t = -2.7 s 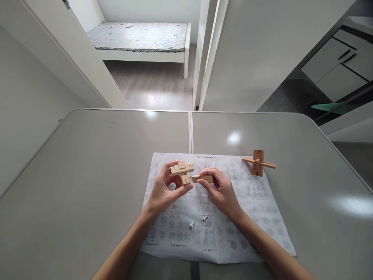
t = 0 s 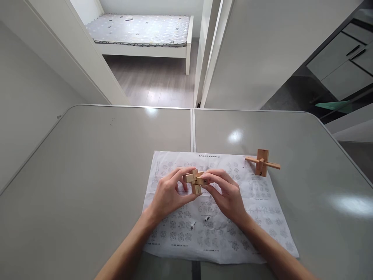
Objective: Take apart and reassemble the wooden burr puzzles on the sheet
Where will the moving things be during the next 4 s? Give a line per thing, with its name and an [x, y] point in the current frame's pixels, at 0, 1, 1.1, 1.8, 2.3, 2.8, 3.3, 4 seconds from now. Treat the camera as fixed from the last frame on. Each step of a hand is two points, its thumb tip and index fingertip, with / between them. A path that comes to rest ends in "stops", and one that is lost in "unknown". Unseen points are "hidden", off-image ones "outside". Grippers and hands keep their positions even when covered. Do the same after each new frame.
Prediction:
small light wooden burr puzzle: [195, 180] [195, 181] [196, 181] [195, 179] [197, 187] [199, 191] [202, 196] [234, 156]
left hand: [195, 191]/[196, 172] [198, 188]/[195, 176] [197, 187]/[196, 177] [198, 188]/[192, 175] [202, 205]/[198, 180] [203, 204]/[200, 182] [202, 198]/[203, 185] [199, 187]/[197, 170]
right hand: [206, 183]/[201, 179] [195, 191]/[197, 181] [196, 189]/[196, 182] [199, 187]/[201, 188] [208, 182]/[203, 185] [207, 182]/[208, 197] [208, 184]/[217, 199] [233, 158]/[225, 164]

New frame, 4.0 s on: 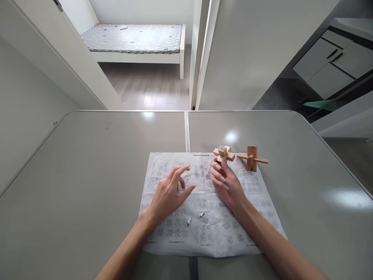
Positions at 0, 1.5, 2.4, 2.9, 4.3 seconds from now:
right hand: [223, 156]/[217, 162] [229, 155]/[224, 156] [211, 161]/[209, 166] stops

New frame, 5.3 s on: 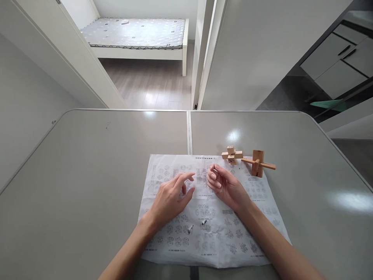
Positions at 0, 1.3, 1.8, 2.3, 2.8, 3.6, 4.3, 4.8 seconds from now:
flat wooden puzzle slat with side notch: [258, 163] [258, 163] [258, 163] [258, 163] [258, 163] [269, 161] [193, 226] [192, 217]
flat slotted wooden slat marked 1: hidden hidden hidden hidden hidden hidden [192, 225] [191, 214]
flat slotted wooden slat marked 2: hidden hidden hidden hidden hidden hidden [193, 222] [198, 216]
left hand: [192, 187]/[195, 177] [191, 188]/[195, 177] [191, 188]/[195, 177] [192, 187]/[196, 177] [191, 188]/[195, 177] [191, 188]/[195, 177] [148, 251]/[214, 199] [169, 253]/[206, 200]
right hand: [215, 166]/[213, 171] [215, 165]/[213, 171] [215, 165]/[213, 170] [216, 166]/[217, 174] [249, 163]/[247, 183] [258, 166]/[253, 178] [195, 257]/[214, 271] [196, 233]/[194, 255]

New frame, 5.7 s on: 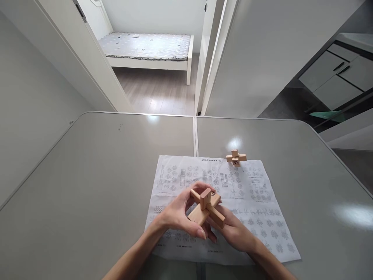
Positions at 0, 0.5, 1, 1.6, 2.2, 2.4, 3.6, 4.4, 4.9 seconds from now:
flat wooden puzzle slat with side notch: [205, 209] [202, 202] [200, 200] [204, 200] [205, 199] [203, 197] [196, 192] [193, 188] [200, 194]
flat slotted wooden slat marked 1: [206, 201] [201, 195] [199, 193] [206, 194] [207, 197] [206, 200] [220, 188] [207, 194] [209, 190]
flat slotted wooden slat marked 2: [210, 209] [208, 202] [205, 200] [204, 196] [205, 198] [203, 200] [196, 195] [193, 190] [201, 197]
left hand: [202, 252]/[213, 193] [202, 238]/[209, 187] [202, 238]/[207, 185] [219, 226]/[204, 181] [218, 225]/[203, 181] [216, 224]/[202, 180] [213, 211]/[195, 175] [209, 207]/[188, 169] [213, 219]/[199, 176]
right hand: [204, 215]/[206, 229] [206, 210]/[208, 226] [204, 207]/[205, 223] [214, 201]/[210, 201] [214, 200]/[210, 202] [214, 204]/[209, 205] [221, 198]/[220, 175] [205, 205]/[206, 178] [215, 203]/[211, 198]

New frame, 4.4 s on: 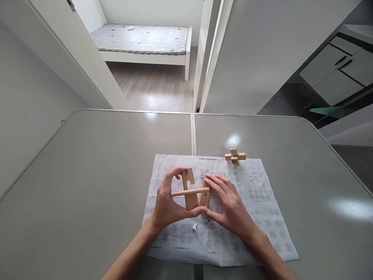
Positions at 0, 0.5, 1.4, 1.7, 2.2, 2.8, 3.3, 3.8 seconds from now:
flat wooden puzzle slat with side notch: [190, 190] [197, 196] [205, 196] [203, 198] [203, 198] [200, 178] [197, 186] [196, 191]
flat slotted wooden slat marked 2: [190, 191] [198, 198] [209, 201] [215, 204] [219, 207] [232, 199] [220, 201] [215, 194]
left hand: [206, 209]/[184, 170] [211, 221]/[196, 177] [199, 192]/[203, 184] [199, 193]/[204, 195] [204, 197]/[204, 195] [193, 183]/[190, 193] [195, 186]/[187, 199] [210, 208]/[206, 184]
right hand: [203, 206]/[204, 178] [213, 204]/[209, 199] [221, 196]/[217, 198] [223, 205]/[209, 200] [226, 204]/[214, 203] [235, 187]/[229, 201] [217, 189]/[219, 190] [218, 187]/[216, 180]

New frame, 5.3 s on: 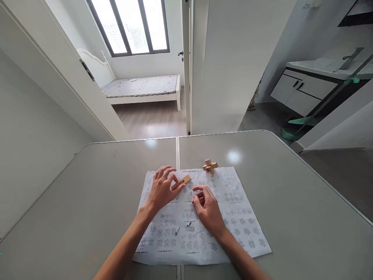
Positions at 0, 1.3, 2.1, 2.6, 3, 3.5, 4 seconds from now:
small light wooden burr puzzle: [210, 166] [210, 166] [210, 166] [210, 166] [210, 166] [210, 166] [201, 168]
flat wooden puzzle slat with side notch: [182, 183] [163, 187] stops
left hand: [182, 183]/[177, 185] [166, 184]/[168, 176] stops
right hand: [195, 194]/[193, 192] [195, 196]/[191, 196] [194, 195]/[193, 190] [195, 195]/[194, 184] [199, 189]/[212, 169] [205, 184]/[209, 165] [201, 184]/[201, 172]

